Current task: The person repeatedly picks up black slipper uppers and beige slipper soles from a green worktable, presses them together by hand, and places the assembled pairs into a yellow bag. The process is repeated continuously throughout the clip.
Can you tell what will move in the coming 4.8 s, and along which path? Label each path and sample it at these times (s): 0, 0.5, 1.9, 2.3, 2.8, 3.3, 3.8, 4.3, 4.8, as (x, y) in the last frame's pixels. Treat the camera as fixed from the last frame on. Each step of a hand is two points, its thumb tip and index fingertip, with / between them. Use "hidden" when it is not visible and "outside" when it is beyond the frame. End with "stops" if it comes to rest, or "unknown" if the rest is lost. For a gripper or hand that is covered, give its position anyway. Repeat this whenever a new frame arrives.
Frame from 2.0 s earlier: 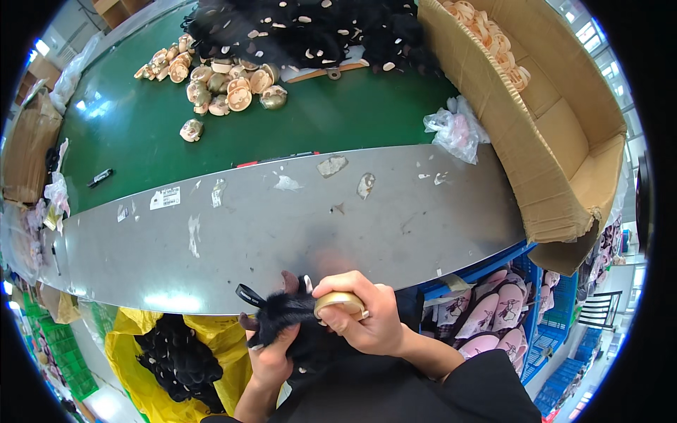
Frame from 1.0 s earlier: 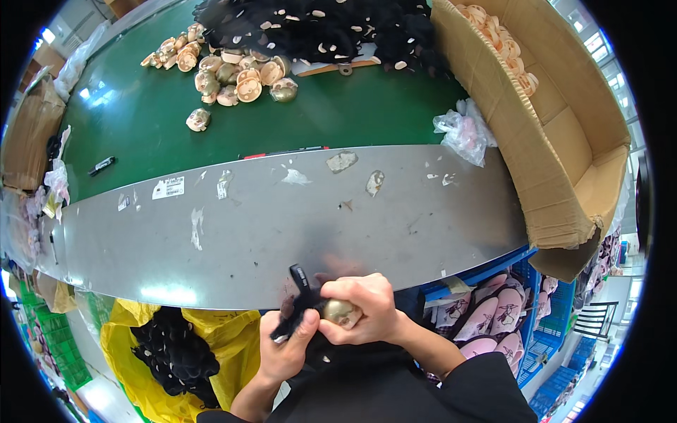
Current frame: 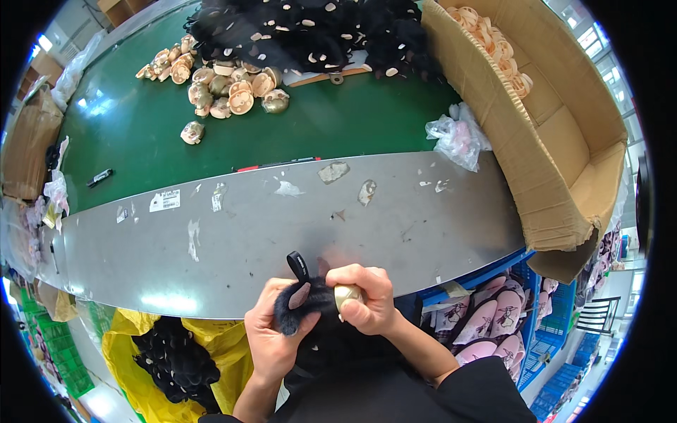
black plush toy with loop tag: (305, 302) (322, 298) (275, 302) (286, 308) (296, 319) (297, 369) (296, 352) (293, 337) (271, 329)
gold and beige doll face shell: (348, 298) (358, 297) (307, 308) (313, 316) (307, 336) hidden hidden hidden hidden
left hand: (320, 310)/(309, 286) (335, 304)/(331, 282) (290, 316)/(281, 296) (298, 323)/(290, 301) (295, 328)/(287, 312) (302, 382)/(282, 366) (302, 346)/(280, 351) (301, 335)/(281, 345) (286, 319)/(268, 314)
right hand: (336, 310)/(326, 282) (363, 285)/(344, 278) (318, 313)/(289, 281) (325, 327)/(293, 296) (310, 361)/(293, 322) (312, 378)/(312, 370) (302, 386)/(306, 355) (284, 347)/(305, 339) (276, 356)/(294, 337)

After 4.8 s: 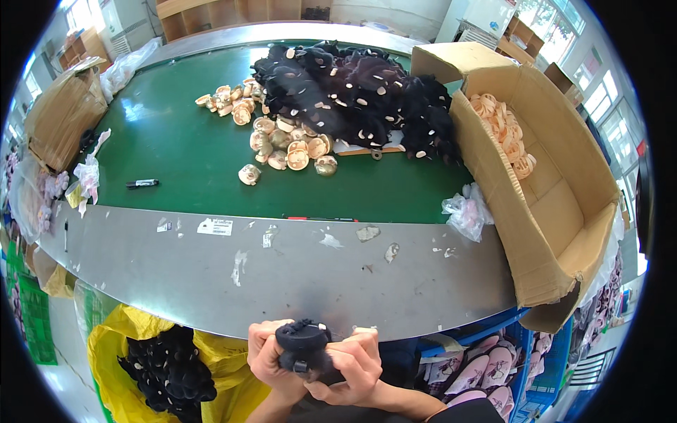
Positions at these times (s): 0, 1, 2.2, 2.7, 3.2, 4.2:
black plush toy with loop tag: (305, 348) (332, 319) (326, 316) (341, 324) (313, 332) (299, 344)
beige plastic ring: hidden hidden (526, 166) (440, 266) (356, 323) (316, 336)
left hand: (317, 342)/(303, 336) (333, 322)/(326, 311) (324, 321)/(322, 305) (343, 331)/(338, 313) (323, 343)/(320, 323) (324, 344)/(317, 332)
right hand: (305, 371)/(326, 354) (524, 185)/(523, 171) (521, 159)/(518, 156) (430, 271)/(430, 247) (348, 341)/(353, 325) (303, 306)/(317, 309)

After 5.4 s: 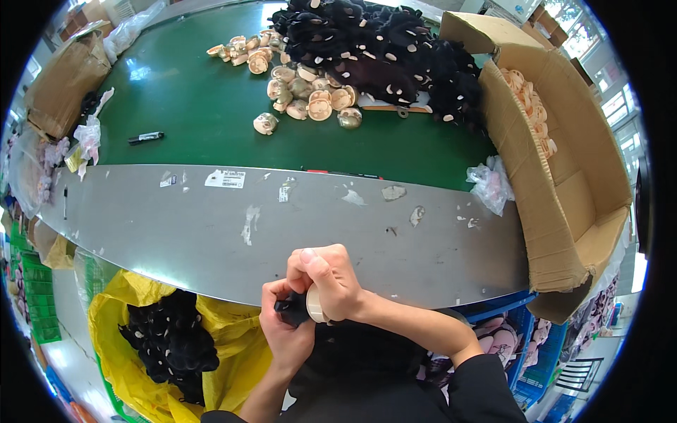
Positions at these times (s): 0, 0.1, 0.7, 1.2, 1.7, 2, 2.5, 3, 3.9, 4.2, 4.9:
black plush toy with loop tag: (293, 309) (289, 296) (310, 277) (334, 268) (335, 269) (230, 315) (179, 350) hidden hidden hidden hidden
beige plastic ring: (316, 304) (312, 301) (330, 294) hidden hidden hidden hidden hidden hidden hidden hidden
left hand: (316, 303)/(294, 287) (304, 296)/(282, 280) (307, 293)/(298, 297) (337, 280)/(326, 280) (341, 277)/(330, 283) (207, 313)/(209, 324) (186, 349)/(166, 344) (204, 334)/(178, 319) (202, 374)/(182, 373) (186, 378)/(176, 375) (108, 374)/(119, 380)
right hand: (306, 257)/(305, 283) (304, 259)/(307, 271) (314, 293)/(355, 297) (349, 270)/(343, 253) (359, 225)/(353, 224) (383, 227)/(375, 228) (365, 241)/(362, 245) (346, 233)/(346, 239) (347, 227)/(349, 233) (346, 234)/(348, 239) (365, 241)/(365, 242)

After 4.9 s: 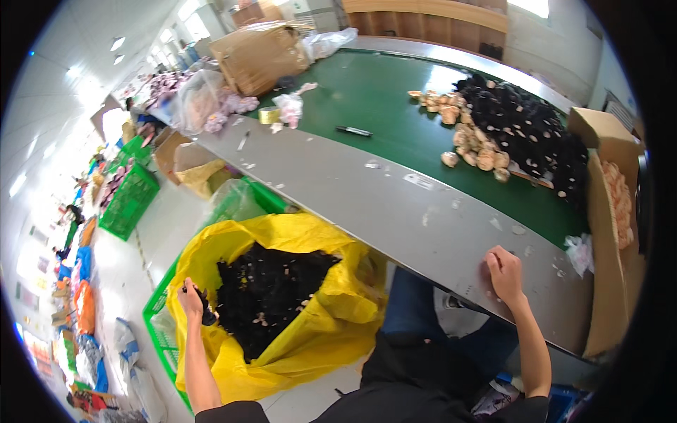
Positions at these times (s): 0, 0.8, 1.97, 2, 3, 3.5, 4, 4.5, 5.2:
black plush toy with loop tag: hidden hidden hidden hidden hidden hidden hidden (566, 218) (552, 234)
bunch of black plush toys: hidden hidden hidden hidden (560, 160) (509, 193) stops
clump of black plush toys: hidden (568, 170) (568, 173) (569, 172) (546, 214) stops
left hand: (187, 279)/(194, 290) (249, 291)/(243, 290) (429, 280)/(433, 279) (429, 279)/(434, 277) (427, 285)/(433, 281) (431, 271)/(438, 272) (424, 278)/(432, 277) (431, 268)/(437, 269) (468, 274)/(479, 248)
right hand: (492, 255)/(490, 260) (480, 166)/(487, 152) (572, 151)/(573, 153) (572, 148)/(573, 149) (553, 182)/(564, 176) (568, 178)/(577, 169) (561, 198)/(563, 186) (570, 231)/(581, 216) (559, 251)/(563, 232)

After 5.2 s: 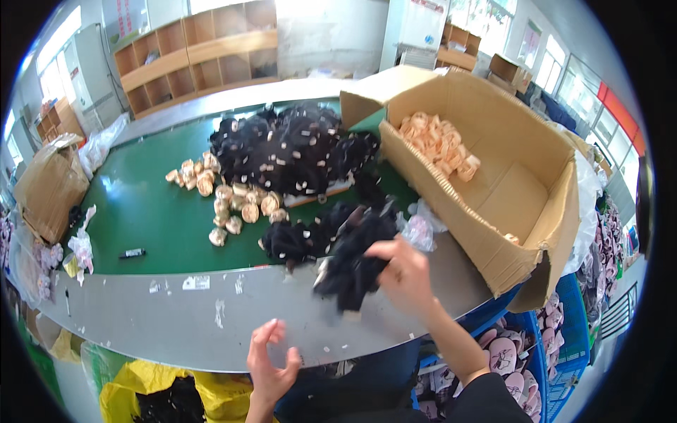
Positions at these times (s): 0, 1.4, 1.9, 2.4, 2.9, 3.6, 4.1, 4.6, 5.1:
black plush toy with loop tag: (354, 262) (285, 342) (297, 353) (296, 356) (300, 365) (281, 357) (272, 352) (280, 353) (288, 356)
gold and beige doll face shell: hidden (331, 337) hidden hidden hidden (341, 344) (323, 349) (327, 354) (326, 357)
left hand: (289, 349)/(278, 328) (280, 342)/(274, 341) (279, 354)/(286, 343) (306, 360)/(306, 349) (279, 364)/(292, 347) (303, 357)/(290, 345) (288, 350)/(271, 338) (297, 352)/(283, 336) (300, 354)/(301, 352)
right hand: (376, 269)/(367, 254) (312, 336)/(318, 332) (313, 342)/(308, 340) (308, 345)/(307, 342) (312, 341)/(313, 352) (334, 329)/(323, 325) (317, 355)/(317, 334) (318, 356)/(309, 337) (310, 357)/(311, 342)

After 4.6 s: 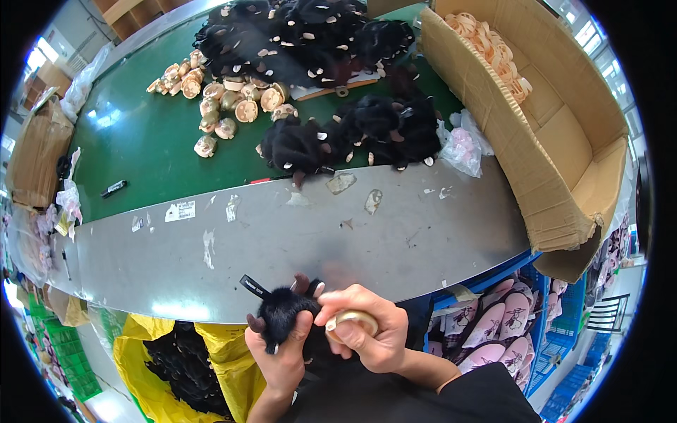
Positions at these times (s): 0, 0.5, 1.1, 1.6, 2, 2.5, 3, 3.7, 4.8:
black plush toy with loop tag: (288, 312) (297, 315) (296, 304) (315, 326) (314, 325) (316, 307) (322, 310) (300, 309) (317, 368)
gold and beige doll face shell: (352, 323) (348, 320) (320, 301) (347, 313) (340, 305) (348, 313) (344, 309) (325, 317) hidden
left hand: (310, 312)/(291, 286) (313, 313)/(314, 308) (304, 312)/(309, 315) (310, 339)/(323, 309) (316, 353)/(329, 321) (331, 315)/(325, 303) (332, 316)/(326, 305) (319, 324)/(302, 308) (322, 375)/(297, 372)
right hand: (339, 327)/(328, 295) (327, 318)/(330, 297) (303, 321)/(303, 291) (326, 331)/(332, 303) (320, 322)/(322, 294) (357, 300)/(342, 294) (344, 300)/(347, 291) (336, 320)/(330, 272) (319, 386)/(328, 366)

